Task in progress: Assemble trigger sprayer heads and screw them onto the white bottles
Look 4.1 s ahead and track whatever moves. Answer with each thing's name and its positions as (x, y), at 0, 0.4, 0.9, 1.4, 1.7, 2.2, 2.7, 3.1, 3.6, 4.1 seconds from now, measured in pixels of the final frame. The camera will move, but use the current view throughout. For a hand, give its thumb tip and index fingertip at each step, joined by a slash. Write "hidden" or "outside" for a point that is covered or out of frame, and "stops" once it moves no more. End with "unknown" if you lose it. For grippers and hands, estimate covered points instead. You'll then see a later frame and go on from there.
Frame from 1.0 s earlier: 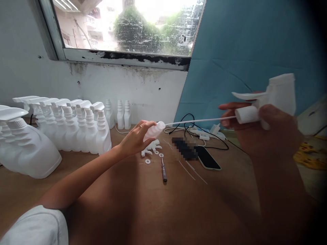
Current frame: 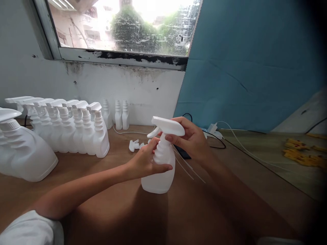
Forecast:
white trigger sprayer with tube: (167, 127) (166, 132) (165, 130) (163, 131) (163, 131) (163, 132) (162, 131) (162, 132) (165, 134) (165, 130)
left hand: (173, 170)/(165, 149) (172, 169)/(167, 155) (141, 133)/(147, 126) (151, 136)/(154, 125) (150, 134)/(155, 125) (151, 134)/(155, 126) (151, 138)/(155, 128) (151, 139)/(156, 129) (153, 140)/(158, 130) (165, 199)/(174, 212)
right hand: (165, 138)/(166, 127) (168, 142)/(158, 139) (164, 144)/(152, 141) (161, 149)/(155, 142) (166, 143)/(156, 142) (161, 146)/(153, 142) (167, 143)/(157, 141) (166, 144)/(156, 142) (162, 148)/(156, 149) (164, 143)/(155, 146)

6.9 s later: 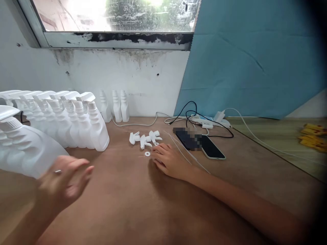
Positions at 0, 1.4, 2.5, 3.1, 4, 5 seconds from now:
white trigger sprayer head: (134, 138) (145, 166) (144, 170) (146, 167) (148, 170) (148, 171)
thin white dip tube: (180, 150) (180, 150) (180, 150) (182, 155) (175, 134) (162, 135)
small white ring gasket: (147, 154) (146, 162) hidden hidden hidden hidden
left hand: (86, 172)/(84, 166) (146, 170)/(150, 162) (144, 173)/(147, 172) (143, 174)/(140, 172) (146, 177)/(149, 165) (146, 177)/(150, 165)
right hand: (155, 161)/(151, 158) (150, 167)/(147, 166) (152, 171)/(147, 170) (181, 156)/(185, 157) (160, 148)/(159, 150) (148, 162)/(152, 167)

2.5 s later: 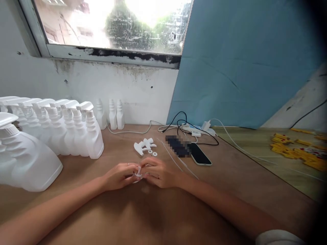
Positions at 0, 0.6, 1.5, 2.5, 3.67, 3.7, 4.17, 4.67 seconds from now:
white plastic bottle: (120, 115) (120, 115) (120, 115) (120, 115) (121, 110) (121, 110) (126, 106) (133, 107)
white trigger sprayer head: (138, 174) (140, 172) (143, 175) (143, 175) (140, 175) (140, 174) (159, 163) (248, 142)
thin white dip tube: (172, 157) (173, 160) (166, 141) (155, 141) (147, 149) (150, 148) (145, 127) (177, 109)
left hand: (138, 178)/(141, 177) (137, 179)/(134, 177) (140, 182)/(143, 171) (140, 182)/(143, 171) (128, 113)/(126, 106) (127, 113)/(126, 106) (130, 109)/(130, 102) (134, 111)/(143, 109)
right hand: (145, 175)/(141, 175) (172, 162)/(176, 163) (153, 154)/(152, 155) (142, 167)/(145, 172) (140, 181)/(141, 175) (140, 180)/(142, 175) (155, 153)/(155, 135) (231, 121)/(217, 137)

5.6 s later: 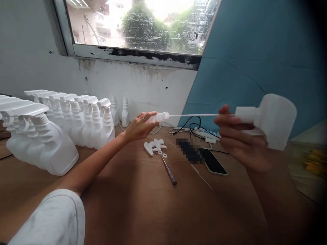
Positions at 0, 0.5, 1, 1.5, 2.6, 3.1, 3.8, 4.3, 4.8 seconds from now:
white plastic bottle: (152, 121) (166, 165) (165, 166) (165, 171) (163, 173) (162, 172) (162, 173) (166, 176) (166, 179)
white trigger sprayer head: (221, 122) (204, 114) (182, 130) (172, 132) (166, 131) (166, 131) (166, 132) (169, 133) (170, 140)
thin white dip tube: (189, 123) (183, 130) hidden hidden hidden hidden hidden hidden hidden
left hand: (153, 126)/(157, 126) (168, 167)/(171, 158) (170, 171)/(163, 146) (189, 144)/(186, 123) (170, 131)/(166, 130) (170, 131)/(166, 130) (170, 132)/(166, 131) (157, 107)/(162, 108) (152, 172)/(156, 173)

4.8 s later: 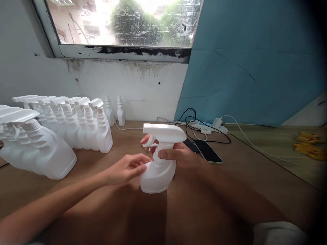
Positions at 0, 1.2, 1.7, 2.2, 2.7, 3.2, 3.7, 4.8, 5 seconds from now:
white plastic bottle: (159, 171) (71, 152) stops
white trigger sprayer head: (165, 135) (49, 117) stops
white trigger sprayer head: (144, 143) (144, 143) (148, 144) (149, 158) (151, 168) stops
small white ring gasket: hidden (161, 149) (163, 151) (159, 145) (151, 159) hidden hidden hidden hidden
left hand: (148, 166)/(153, 167) (85, 170)/(77, 158) (151, 139)/(149, 136) (149, 158)/(150, 154) (151, 167)/(155, 160) (150, 167)/(152, 162) (150, 168)/(152, 164) (149, 166)/(150, 162) (148, 166)/(149, 156)
right hand: (160, 154)/(148, 145) (166, 151)/(162, 154) (166, 152)/(165, 155) (159, 148)/(159, 149) (156, 160)/(150, 161) (155, 165)/(153, 162) (155, 165)/(151, 163) (162, 148)/(159, 146) (180, 153)/(185, 154)

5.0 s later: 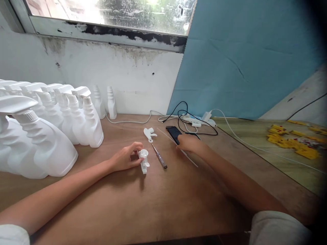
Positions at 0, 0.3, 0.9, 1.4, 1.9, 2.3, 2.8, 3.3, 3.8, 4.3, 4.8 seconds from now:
white plastic bottle: (111, 103) (111, 103) (111, 103) (111, 103) (111, 103) (111, 103) (111, 103) (110, 100) (115, 95) (141, 128) (150, 141)
white trigger sprayer head: (144, 161) (144, 160) (144, 162) (144, 163) (144, 162) (144, 164) (149, 163) (160, 176) (163, 177) (304, 63) (323, 47)
thin white dip tube: (184, 152) (176, 149) (163, 134) (163, 126) (160, 124) (160, 123) (166, 128) (154, 158) (158, 145) (192, 105) (207, 95)
left hand: (142, 159)/(142, 149) (142, 160)/(143, 149) (143, 160)/(147, 152) (143, 161)/(147, 152) (143, 161)/(148, 153) (143, 162)/(149, 154) (138, 145)/(144, 146) (119, 107)/(119, 101) (120, 105)/(120, 100) (135, 138)/(136, 138) (140, 151)/(140, 155)
right hand: (173, 145)/(177, 146) (174, 151)/(180, 153) (160, 133)/(162, 135) (155, 139)/(155, 140) (148, 150)/(147, 152) (146, 151)/(145, 156) (150, 149)/(149, 152) (156, 157)/(153, 141) (175, 165)/(155, 168) (257, 91)/(248, 79) (321, 40)/(314, 34)

